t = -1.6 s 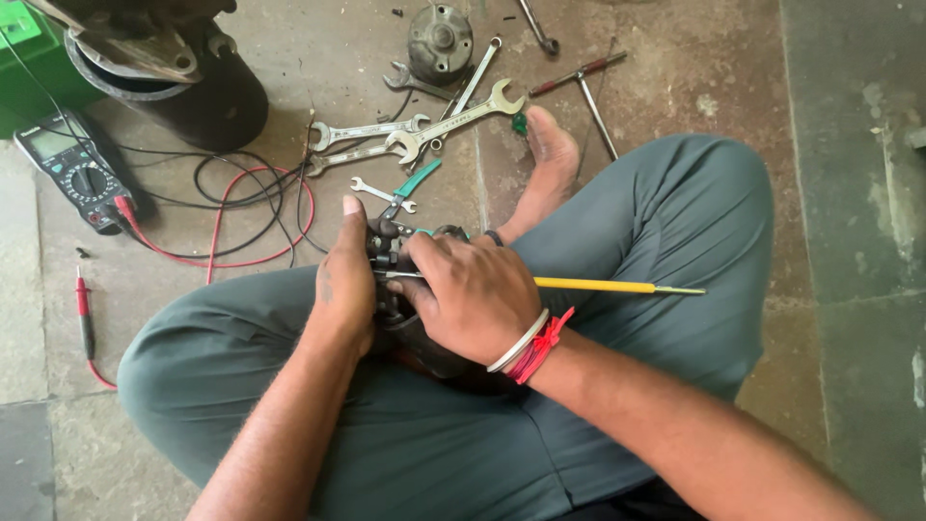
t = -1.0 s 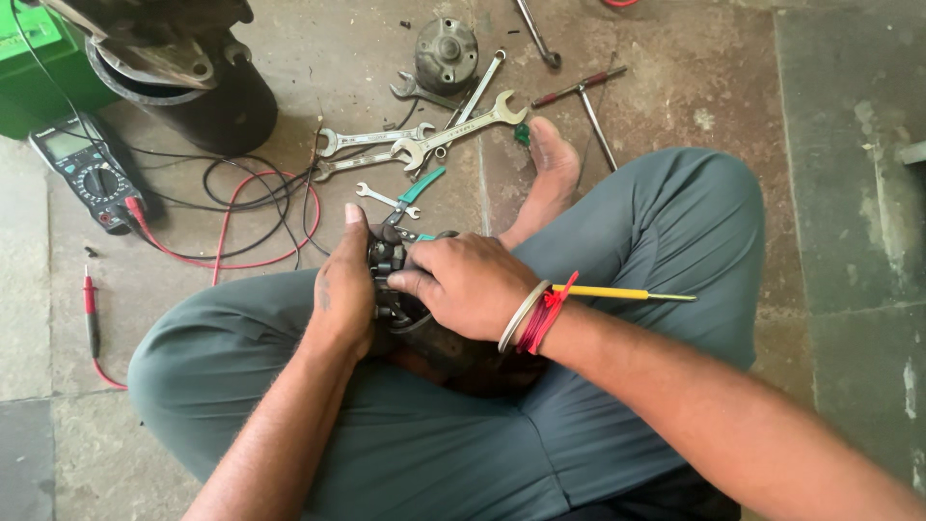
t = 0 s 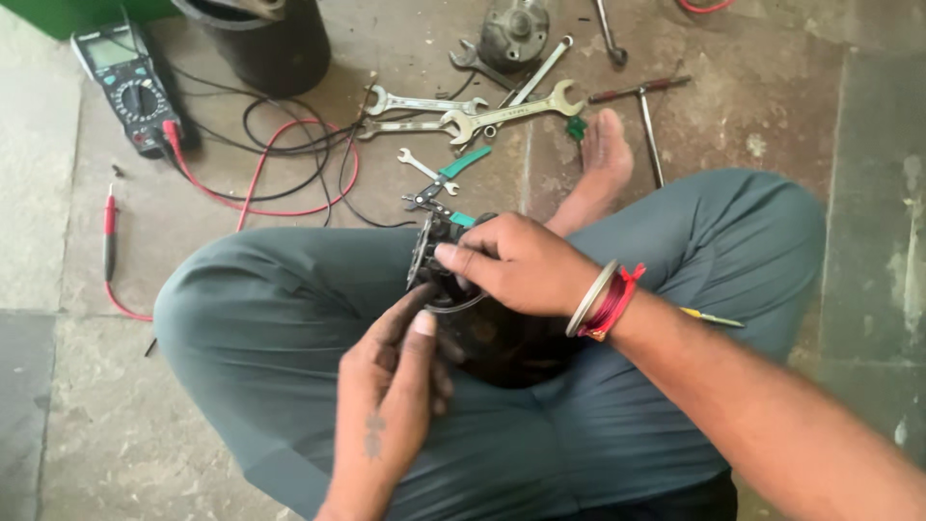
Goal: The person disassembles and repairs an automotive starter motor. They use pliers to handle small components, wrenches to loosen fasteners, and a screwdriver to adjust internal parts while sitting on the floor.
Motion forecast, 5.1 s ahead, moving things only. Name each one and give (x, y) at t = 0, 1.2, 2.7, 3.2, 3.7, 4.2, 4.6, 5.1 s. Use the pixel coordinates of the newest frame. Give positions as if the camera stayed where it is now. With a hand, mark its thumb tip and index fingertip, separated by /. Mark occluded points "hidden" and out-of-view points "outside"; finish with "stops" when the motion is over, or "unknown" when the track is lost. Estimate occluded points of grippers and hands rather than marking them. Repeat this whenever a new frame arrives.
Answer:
yellow-handled screwdriver: (686, 311) (636, 230) (563, 245) (571, 245) (577, 241) (571, 238) (569, 248) (554, 261)
black cylindrical starter motor housing: (477, 330) (462, 326) (458, 329) (462, 332) (469, 327) (469, 326) (466, 340) (454, 329)
round metal brush holder plate: (430, 258) (413, 272) (405, 267) (409, 271) (412, 275) (410, 275) (416, 267) (410, 265)
left hand: (427, 325)/(434, 294) (392, 296)/(426, 303) (378, 283)/(415, 302) (384, 284)/(398, 312) (383, 283)/(389, 317) (382, 285)/(383, 317) (385, 285)/(385, 324) (377, 281)/(379, 326)
right hand: (440, 258)/(464, 283) (383, 264)/(466, 287) (375, 259)/(437, 265) (381, 258)/(441, 265) (387, 260)/(448, 266) (389, 261)/(448, 270) (439, 296)/(440, 268) (406, 277)/(417, 265)

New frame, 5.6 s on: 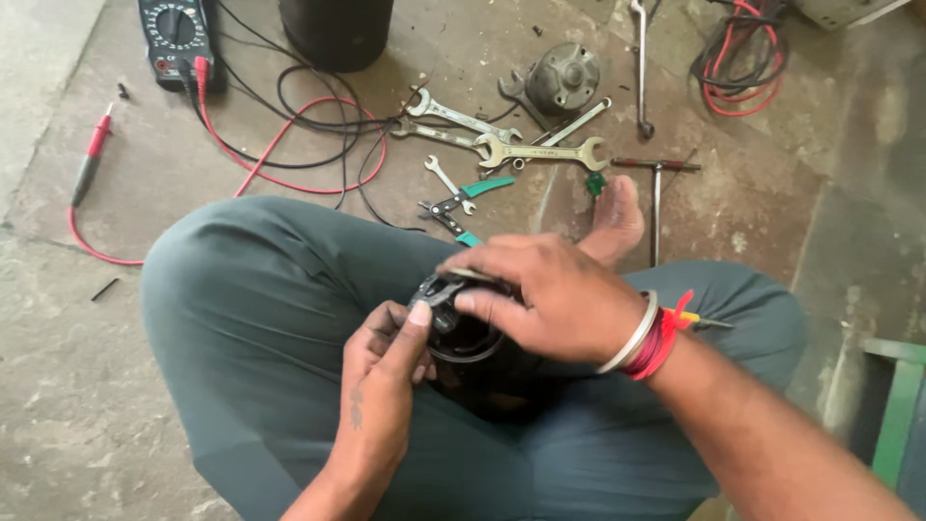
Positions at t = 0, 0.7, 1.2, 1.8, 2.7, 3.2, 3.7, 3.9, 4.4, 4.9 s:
yellow-handled screwdriver: (593, 297) (591, 233) (549, 219) (553, 220) (551, 216) hidden hidden hidden hidden hidden
black cylindrical starter motor housing: (472, 355) (475, 351) (481, 358) (485, 363) (473, 349) (462, 328) (461, 332) (459, 332) (462, 335) (449, 336)
round metal brush holder plate: (446, 301) (448, 284) (456, 294) (462, 299) (457, 291) (469, 239) (466, 250) (465, 249) (468, 253) (458, 253)
left hand: (420, 311)/(422, 340) (464, 346)/(444, 332) (470, 353)/(448, 353) (476, 374)/(448, 365) (456, 365)/(437, 370) (442, 381)/(437, 359) (416, 398)/(428, 360) (417, 401)/(432, 358) (427, 390)/(423, 360) (457, 384)/(432, 353)
right hand: (465, 304)/(447, 270) (477, 326)/(455, 278) (484, 323)/(465, 294) (493, 325)/(470, 301) (484, 288)/(465, 267) (495, 263)/(483, 231) (497, 256)/(478, 236) (498, 258)/(477, 236) (499, 266)/(476, 242) (482, 263)/(467, 230)

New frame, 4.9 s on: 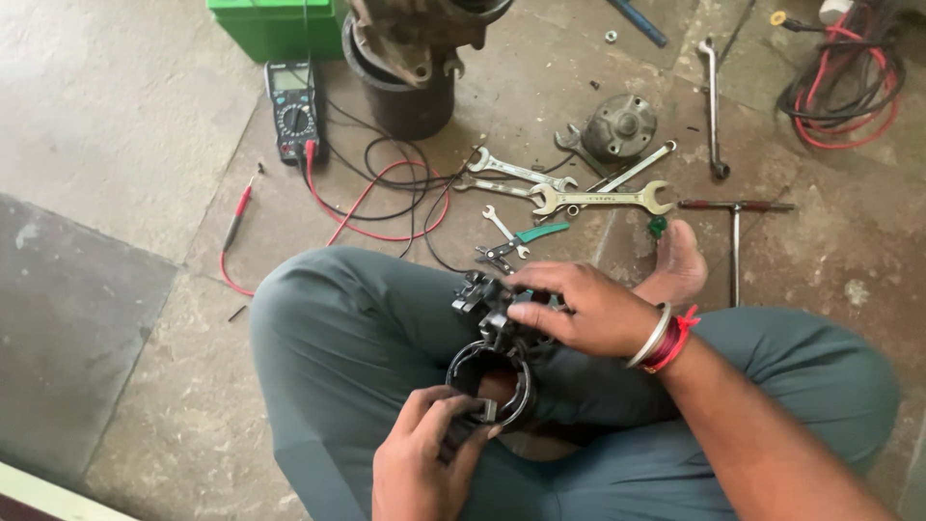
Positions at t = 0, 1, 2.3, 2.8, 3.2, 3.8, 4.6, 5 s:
yellow-handled screwdriver: hidden hidden (759, 419) (713, 494) (590, 428) (590, 418) (599, 389) (607, 378)
black cylindrical starter motor housing: (491, 384) (489, 391) (505, 403) (509, 404) (520, 407) (518, 398) stops
round metal brush holder plate: (495, 307) (492, 331) (466, 354) (492, 354) (507, 351) (512, 316) (528, 313) (532, 306)
left hand: (494, 430)/(472, 398) (448, 378)/(417, 310) (480, 387)/(449, 315) (489, 385)/(518, 312) (500, 382)/(529, 314) (509, 326)/(540, 287) (513, 315)/(544, 263) (543, 322)/(536, 266)
right hand: (515, 316)/(506, 285) (531, 327)/(500, 310) (585, 397)/(575, 328) (567, 429)/(557, 379) (583, 434)/(575, 397) (584, 423)/(577, 394) (593, 396)/(584, 361) (593, 384)/(589, 343)

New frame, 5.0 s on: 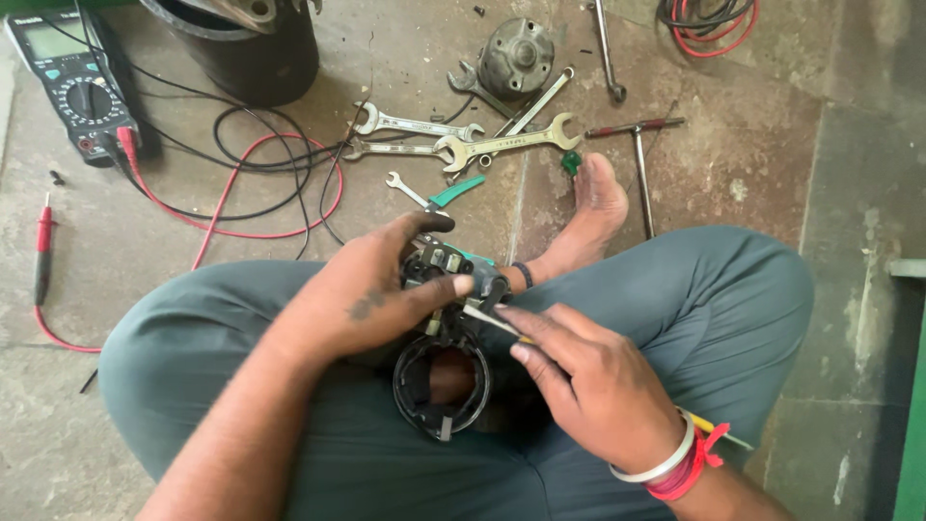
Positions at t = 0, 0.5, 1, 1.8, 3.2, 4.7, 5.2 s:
yellow-handled screwdriver: (532, 343) (567, 315) (500, 345) (522, 355) (588, 370) (681, 471) (700, 433)
black cylindrical starter motor housing: (443, 386) (435, 384) (445, 410) (447, 397) (467, 372) (480, 381) (472, 380)
round metal brush holder plate: (437, 278) (441, 326) (428, 374) (392, 410) (435, 337) (432, 331) (423, 335)
left hand: (452, 294)/(432, 230) (394, 338)/(443, 297) (478, 420)/(366, 324) (412, 449)/(383, 330) (446, 384)/(418, 335) (438, 361)/(412, 319) (437, 359)/(418, 321)
right hand: (519, 353)/(506, 308) (535, 322)/(525, 285) (462, 359)/(462, 327) (494, 380)/(510, 357) (577, 390)/(555, 328) (528, 405)/(495, 355) (533, 412)/(493, 346)

